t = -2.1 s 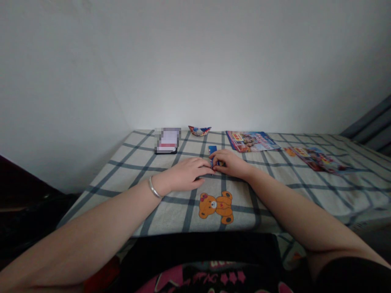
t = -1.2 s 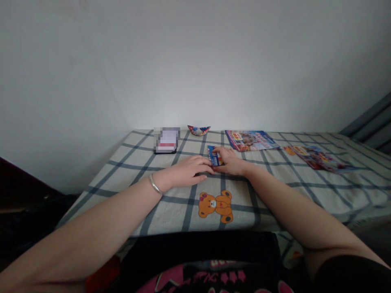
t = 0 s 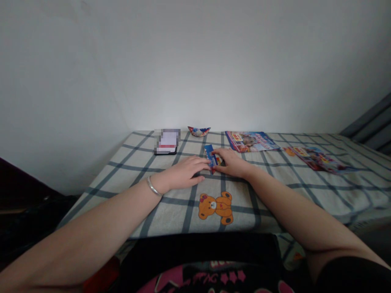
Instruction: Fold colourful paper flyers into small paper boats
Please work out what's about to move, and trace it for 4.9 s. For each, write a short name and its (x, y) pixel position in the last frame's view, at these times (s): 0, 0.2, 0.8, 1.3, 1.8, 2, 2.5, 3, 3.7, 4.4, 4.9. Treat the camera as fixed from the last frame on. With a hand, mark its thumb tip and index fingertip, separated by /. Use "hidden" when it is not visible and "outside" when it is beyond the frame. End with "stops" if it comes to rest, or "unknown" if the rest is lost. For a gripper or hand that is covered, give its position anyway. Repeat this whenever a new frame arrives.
colourful folded paper flyer: (212, 159) (210, 159) (207, 159) (208, 154) (205, 161) (205, 162) (207, 166) (209, 167) (208, 160) stops
left hand: (204, 177)/(211, 171) (203, 175)/(207, 164) (203, 166)/(209, 154) (197, 160)/(205, 149) (194, 160)/(200, 159) (194, 161)/(201, 159) (202, 169)/(205, 163) (202, 174)/(210, 176) (202, 177)/(210, 175) (200, 180)/(209, 176) (204, 186)/(213, 176)
right hand: (214, 168)/(211, 155) (213, 169)/(210, 152) (213, 168)/(210, 142) (217, 158)/(214, 137) (218, 156)/(212, 155) (215, 164)/(210, 160) (216, 167)/(212, 170) (215, 168)/(210, 170) (217, 170)/(213, 172) (213, 170)/(214, 171) (213, 169)/(213, 168)

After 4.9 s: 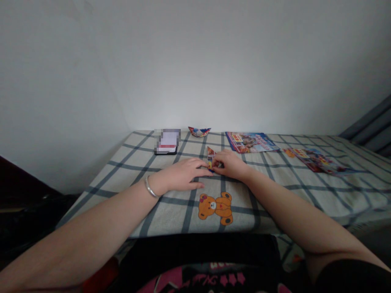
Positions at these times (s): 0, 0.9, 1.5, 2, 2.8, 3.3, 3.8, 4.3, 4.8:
left hand: (204, 186)/(213, 176) (204, 183)/(211, 176) (204, 178)/(208, 180) (202, 175)/(209, 171) (204, 174)/(211, 159) (203, 176)/(213, 160) (201, 171)/(209, 160) (202, 168)/(206, 160) (202, 164)/(201, 158)
right hand: (213, 169)/(214, 168) (213, 171)/(210, 159) (216, 168)/(210, 160) (219, 167)/(211, 158) (214, 162)/(214, 137) (213, 162)/(213, 137) (217, 160)/(213, 141) (218, 158)/(214, 148) (214, 162)/(210, 150)

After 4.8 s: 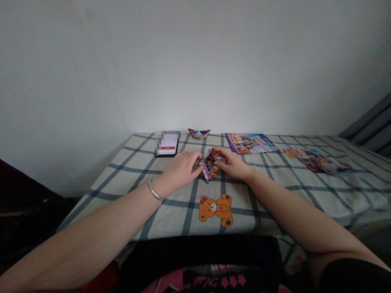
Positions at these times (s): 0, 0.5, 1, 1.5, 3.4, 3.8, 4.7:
left hand: (202, 166)/(201, 160) (199, 165)/(204, 162) (201, 170)/(206, 166) (202, 172)/(207, 169) (196, 169)/(199, 168) (196, 168)/(198, 168) (205, 171)/(206, 165)
right hand: (214, 163)/(210, 152) (215, 166)/(208, 158) (218, 170)/(208, 167) (220, 172)/(215, 176) (214, 170)/(211, 174) unknown

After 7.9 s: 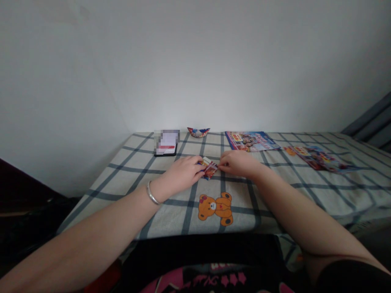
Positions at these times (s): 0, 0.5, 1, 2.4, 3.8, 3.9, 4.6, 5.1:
left hand: (203, 173)/(205, 170) (203, 175)/(205, 169) (206, 178)/(208, 163) (206, 174)/(207, 170) (203, 174)/(198, 175) (203, 174)/(199, 175) (203, 169)/(201, 170) (205, 170)/(210, 168)
right hand: (220, 167)/(221, 169) (210, 176)/(205, 175) (214, 173)/(209, 175) (221, 174)/(215, 174) (219, 171)/(224, 172) (218, 170)/(222, 172) (216, 167)/(216, 166) (216, 169)/(212, 167)

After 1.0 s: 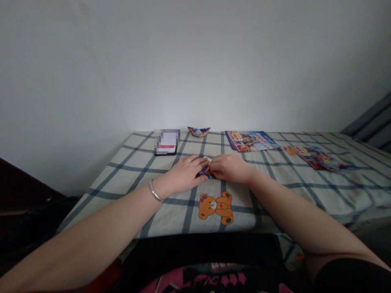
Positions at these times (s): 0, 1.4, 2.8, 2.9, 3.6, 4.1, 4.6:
left hand: (207, 177)/(208, 163) (207, 173)/(207, 169) (204, 173)/(199, 175) (204, 173)/(199, 174) (203, 169)/(202, 169) (205, 170)/(210, 168) (205, 170)/(211, 168)
right hand: (215, 172)/(209, 174) (222, 173)/(216, 173) (220, 170)/(224, 171) (218, 169)/(222, 171) (216, 167)/(216, 165) (216, 169)/(213, 166) (216, 169)/(212, 168)

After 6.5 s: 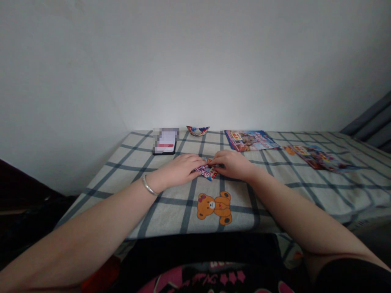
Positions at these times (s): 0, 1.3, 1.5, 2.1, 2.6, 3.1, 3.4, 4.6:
colourful folded paper flyer: (207, 170) (208, 169) (208, 168) (208, 167) (210, 162) (208, 163) (205, 169) (203, 168)
left hand: (202, 173)/(207, 166) (193, 171)/(195, 176) (194, 172)/(197, 176) (194, 172)/(199, 172) (196, 169)/(198, 163) (197, 168)/(200, 159) (200, 171)/(204, 157) (201, 163)/(198, 159)
right hand: (216, 168)/(208, 166) (228, 165)/(222, 168) (228, 166)/(222, 169) (223, 165)/(218, 166) (223, 162)/(221, 164) (221, 162)/(218, 163) (217, 166)/(212, 168) (217, 165)/(215, 164)

